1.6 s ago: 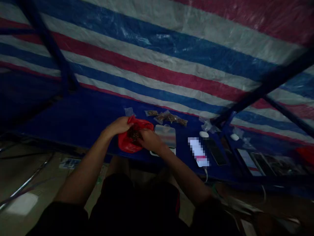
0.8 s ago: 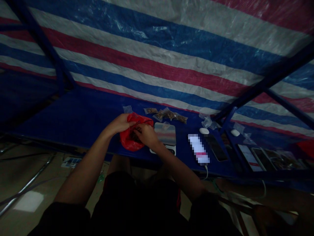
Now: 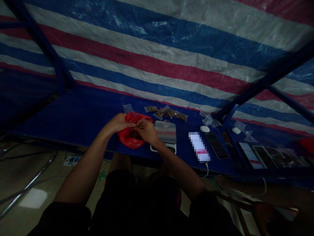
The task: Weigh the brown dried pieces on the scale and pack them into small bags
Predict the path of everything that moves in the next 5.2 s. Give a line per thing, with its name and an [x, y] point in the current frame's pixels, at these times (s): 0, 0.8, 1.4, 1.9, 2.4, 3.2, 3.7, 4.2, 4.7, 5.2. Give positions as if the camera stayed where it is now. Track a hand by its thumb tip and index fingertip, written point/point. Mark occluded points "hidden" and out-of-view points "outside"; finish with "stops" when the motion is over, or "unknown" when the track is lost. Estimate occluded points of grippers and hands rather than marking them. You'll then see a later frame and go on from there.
left hand: [136, 125]/[135, 123] [138, 121]/[137, 120] [133, 124]/[133, 118] [129, 134]/[135, 125] [136, 126]/[133, 123] [135, 128]/[134, 121] [134, 126]/[132, 119] [135, 132]/[137, 128] [133, 134]/[133, 132] [135, 134]/[136, 129]
right hand: [135, 128]/[137, 127] [140, 127]/[136, 127] [139, 128]/[137, 129] [137, 136]/[134, 130] [141, 133]/[135, 132] [139, 127]/[139, 133] [140, 126]/[138, 131] [139, 133]/[136, 131] [140, 128]/[135, 129] [141, 127]/[138, 131]

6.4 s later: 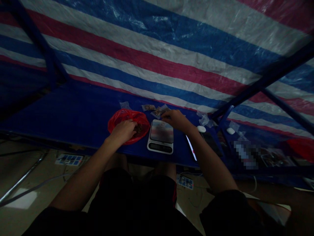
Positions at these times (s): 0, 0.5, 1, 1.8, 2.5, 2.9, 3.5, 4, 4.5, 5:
red plastic bag: [129, 125] [129, 125] [129, 125] [121, 125] [121, 127] [120, 128] [121, 129] [125, 127] stops
left hand: [135, 131]/[136, 128] [136, 129]/[137, 129] [134, 128]/[136, 130] [127, 128]/[129, 130] [131, 129]/[133, 127] [130, 128]/[132, 128] [131, 129]/[134, 129] [135, 125]/[138, 125] [164, 119]/[167, 118] [164, 122]/[168, 123]
right hand: [162, 119]/[160, 120] [163, 121]/[160, 121] [163, 121]/[161, 121] [163, 118]/[161, 118] [148, 124]/[147, 123] [148, 124]/[145, 125] [167, 117]/[164, 117] [182, 124]/[180, 126] [184, 126]/[180, 129] [184, 126]/[179, 129]

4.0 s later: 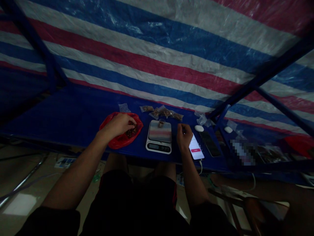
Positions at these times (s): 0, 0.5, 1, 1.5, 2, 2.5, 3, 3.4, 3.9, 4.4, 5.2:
red plastic bag: [122, 130] [122, 130] [122, 130] [122, 130] [122, 130] [123, 131] [122, 129] [123, 127] [124, 123] [126, 123] [126, 123]
left hand: [134, 126]/[137, 126] [162, 119]/[165, 119] [162, 123]/[166, 123] [165, 123]/[168, 121] [155, 115]/[160, 116] [130, 118]/[135, 113] [132, 111]/[136, 113] [131, 121]/[133, 121] [130, 128]/[132, 127] [130, 127]/[134, 128] [134, 126]/[137, 128]
right hand: [180, 124]/[178, 126] [181, 126]/[178, 129] [181, 126]/[177, 129] [178, 127]/[176, 129] [162, 131]/[162, 131] [155, 121]/[151, 119] [131, 129]/[130, 122] [133, 128]/[131, 126] [145, 120]/[141, 122] [163, 122]/[161, 124] [162, 119]/[158, 120]

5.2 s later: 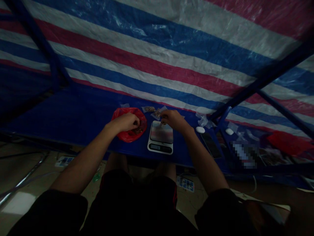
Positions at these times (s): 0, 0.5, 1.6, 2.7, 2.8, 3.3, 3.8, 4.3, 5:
left hand: [136, 126]/[139, 128] [137, 126]/[139, 127] [165, 122]/[168, 123] [163, 119]/[169, 120] [165, 118]/[169, 119] [163, 119]/[166, 119] [165, 120]/[170, 121] [161, 117]/[165, 117] [154, 127]/[156, 127]
right hand: [163, 120]/[160, 120] [163, 121]/[160, 120] [175, 123]/[172, 122] [171, 125]/[170, 124] [172, 123]/[171, 122] [168, 119]/[164, 119] [171, 119]/[168, 121] [169, 117]/[166, 117] [159, 122]/[157, 118]

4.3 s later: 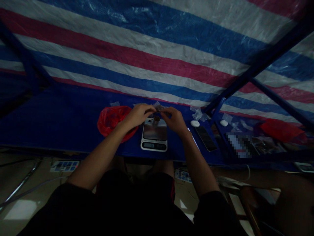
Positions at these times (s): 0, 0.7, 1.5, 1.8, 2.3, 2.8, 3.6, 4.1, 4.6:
left hand: [153, 113]/[157, 113] [147, 125]/[149, 125] [142, 123]/[146, 123] [140, 123]/[144, 122] [145, 122]/[149, 122] [149, 121]/[149, 124] [155, 114]/[156, 116] [157, 115]/[160, 117] [156, 115]/[162, 115]
right hand: [161, 114]/[158, 113] [151, 119]/[149, 116] [150, 122]/[150, 120] [150, 123]/[150, 120] [153, 113]/[152, 115] [159, 116]/[156, 116] [163, 116]/[161, 118] stops

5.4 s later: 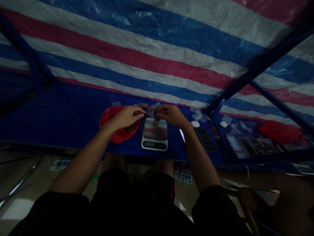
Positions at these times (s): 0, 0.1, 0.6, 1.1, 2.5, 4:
left hand: [144, 115]/[146, 114] [143, 118]/[145, 118] [146, 119]/[147, 120] [127, 124]/[127, 125] [113, 119]/[114, 118] [119, 141]/[122, 138]
right hand: [157, 115]/[156, 114] [154, 113]/[152, 114] [161, 117]/[160, 116] [160, 118]/[156, 118] [154, 115]/[152, 116] [138, 111]/[134, 111]

